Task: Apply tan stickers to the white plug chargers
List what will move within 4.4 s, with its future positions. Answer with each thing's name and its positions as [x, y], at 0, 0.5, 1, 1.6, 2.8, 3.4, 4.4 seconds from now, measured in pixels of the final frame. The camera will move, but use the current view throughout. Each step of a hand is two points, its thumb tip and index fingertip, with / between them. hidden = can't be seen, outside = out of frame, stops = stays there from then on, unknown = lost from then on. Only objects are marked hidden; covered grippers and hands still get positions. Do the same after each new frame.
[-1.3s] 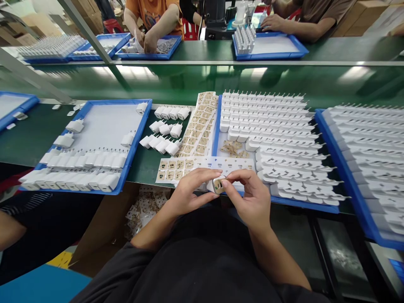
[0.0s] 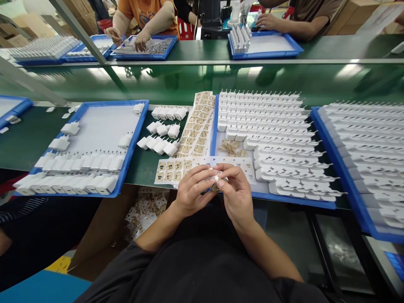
white plug charger: [217, 180] [212, 181] [125, 153] [112, 140] [115, 142] stops
partly used sticker sheet: [204, 164] [204, 164] [204, 164] [204, 164] [200, 173] [221, 188] [230, 177]
tan sticker: [217, 187] [217, 189] [224, 146] [225, 147] hidden hidden hidden
left hand: [219, 189]/[219, 182] [214, 190]/[210, 174] [135, 158]/[126, 142] [117, 142]/[117, 137] [185, 163]/[185, 160] [206, 165]/[208, 164] [217, 152]/[221, 153]
right hand: [218, 180]/[219, 180] [218, 189]/[218, 192] [230, 148]/[228, 143] [229, 151]/[228, 149] [222, 159]/[218, 158] [254, 183]/[246, 179] [240, 188]/[236, 188]

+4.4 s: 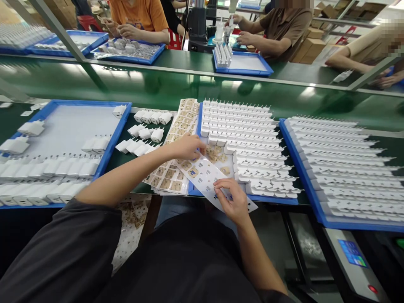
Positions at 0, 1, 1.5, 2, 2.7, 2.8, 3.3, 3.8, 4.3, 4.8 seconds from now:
white plug charger: hidden [243, 177] [211, 189] [205, 183] [203, 184] [203, 185] [201, 187] [200, 186] [202, 182] [202, 183]
partly used sticker sheet: [210, 178] [204, 171] stops
tan sticker: hidden [227, 208] [210, 205] [209, 193] [207, 187] [207, 187] [204, 188] [203, 188] [206, 186] [203, 190]
left hand: [199, 155]/[203, 157] [243, 184]/[243, 174] [211, 202]/[210, 178] [203, 193]/[202, 175] [204, 193]/[205, 178] [204, 193]/[205, 178] [204, 194]/[204, 180] [203, 194]/[202, 182] [203, 191]/[201, 184] [204, 192]/[201, 186]
right hand: [218, 188]/[215, 189] [233, 206]/[234, 207] [218, 202]/[220, 204] [216, 188]/[218, 188] [214, 182]/[215, 182] [213, 182]/[215, 182] [208, 184]/[212, 183] [210, 181]/[215, 177] [201, 185]/[204, 179] [206, 183]/[205, 181]

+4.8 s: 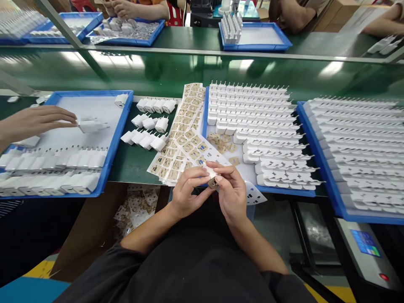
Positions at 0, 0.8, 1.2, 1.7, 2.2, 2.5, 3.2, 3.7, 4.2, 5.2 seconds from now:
white plug charger: [213, 177] [198, 171] [148, 159] [94, 128] [96, 134] stops
partly used sticker sheet: [213, 157] [213, 157] [213, 157] [213, 157] [213, 157] [217, 172] [217, 184] [211, 182] [207, 182] [215, 182]
tan sticker: [213, 183] [224, 165] [221, 145] hidden hidden hidden hidden hidden hidden hidden
tan sticker: hidden hidden hidden hidden hidden hidden hidden hidden [198, 181] [213, 195]
left hand: [214, 185]/[211, 179] [201, 181]/[196, 164] [152, 169]/[148, 155] [104, 134]/[93, 126] [141, 137]/[139, 133] [195, 161]/[202, 140] [196, 172]/[205, 157] unknown
right hand: [216, 176]/[215, 173] [233, 161]/[232, 159] [227, 149]/[226, 145] [224, 152]/[223, 150] [220, 156]/[217, 151] [225, 159]/[219, 153] [203, 178]/[199, 172] [199, 185]/[196, 179] [199, 186]/[196, 181] [218, 193]/[216, 195]

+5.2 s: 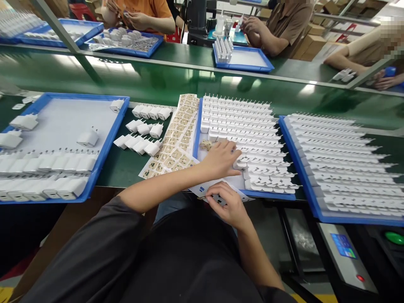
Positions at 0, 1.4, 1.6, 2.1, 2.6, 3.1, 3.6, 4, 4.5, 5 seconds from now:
white plug charger: [239, 163] [206, 165] [206, 168] [205, 169] [204, 170] [203, 171] [202, 168] [204, 167] [203, 170] [180, 162]
tan sticker: [203, 198] [211, 174] [212, 172] [210, 172] [209, 173] [207, 175] [205, 174] [206, 178] [204, 177] [217, 153]
left hand: [238, 173]/[237, 156] [206, 177]/[208, 160] [210, 180]/[208, 164] [210, 179]/[208, 165] [209, 180]/[207, 165] [208, 181]/[207, 167] [206, 181]/[200, 170] [207, 180]/[204, 176] [208, 183]/[201, 174] [191, 171]/[186, 154]
right hand: [208, 196]/[207, 198] [217, 170]/[217, 170] [219, 168]/[220, 168] [217, 168]/[219, 169] [216, 169]/[217, 170] [212, 170]/[214, 170] [208, 175]/[208, 165] [209, 173]/[210, 170] [209, 173]/[207, 166] [218, 160]/[219, 152]

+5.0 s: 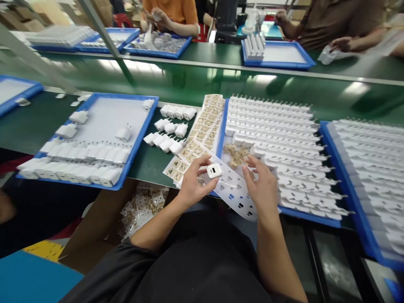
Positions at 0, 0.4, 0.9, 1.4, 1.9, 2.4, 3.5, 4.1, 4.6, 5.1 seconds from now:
white plug charger: [214, 171] [113, 141] [109, 133] [117, 135] [117, 135] [117, 135] hidden hidden hidden hidden
white plug charger: hidden hidden hidden hidden hidden hidden [232, 154] [227, 171] [226, 180] [225, 182]
partly used sticker sheet: [226, 183] [226, 183] [226, 183] [224, 188] [222, 189] [229, 193] [225, 166] stops
tan sticker: hidden hidden hidden hidden [213, 180] [214, 181] [222, 169] [228, 182] stops
left hand: [216, 177]/[212, 159] [131, 141]/[120, 136] [135, 138]/[125, 136] [201, 161]/[203, 155] [209, 170]/[204, 164] [212, 167]/[207, 161] [228, 157]/[220, 139] [227, 183]/[217, 166] [228, 185]/[224, 173] [230, 185]/[224, 174]
right hand: [245, 168]/[246, 159] [237, 169]/[235, 165] [233, 171]/[231, 168] [240, 179]/[234, 172] [227, 183]/[221, 177] [221, 181]/[219, 181] [229, 167]/[227, 168] [236, 178]/[237, 176] stops

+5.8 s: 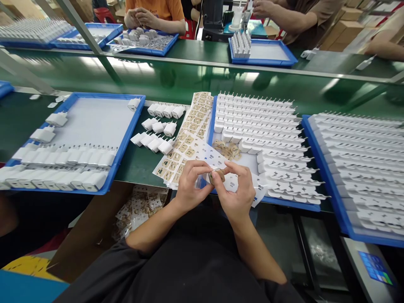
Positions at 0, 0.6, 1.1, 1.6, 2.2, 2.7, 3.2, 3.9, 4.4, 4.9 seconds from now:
white plug charger: [213, 177] [211, 174] [209, 176] [178, 158] [113, 135] stops
partly used sticker sheet: [215, 161] [215, 161] [215, 161] [215, 161] [215, 161] [215, 161] [221, 191] [218, 188] [215, 185] [224, 184]
tan sticker: [215, 177] [212, 181] [210, 177] [232, 152] hidden hidden hidden hidden hidden hidden
tan sticker: hidden hidden hidden hidden hidden hidden hidden [208, 188] [208, 190] [223, 192]
left hand: [213, 178]/[211, 171] [214, 178]/[209, 177] [215, 182]/[206, 172] [183, 163]/[177, 147] [118, 136]/[104, 133] [152, 138]/[148, 134] [193, 168]/[198, 155] [201, 187]/[210, 177] [203, 190]/[212, 179] [225, 160]/[234, 149]
right hand: [215, 174]/[224, 163] [216, 174]/[215, 171] [217, 174]/[215, 171] [232, 157]/[234, 148] [224, 165]/[225, 161] [227, 165]/[225, 158] [239, 185]/[235, 174] [228, 205]/[220, 197] [212, 188]/[209, 188] [231, 189]/[227, 189]

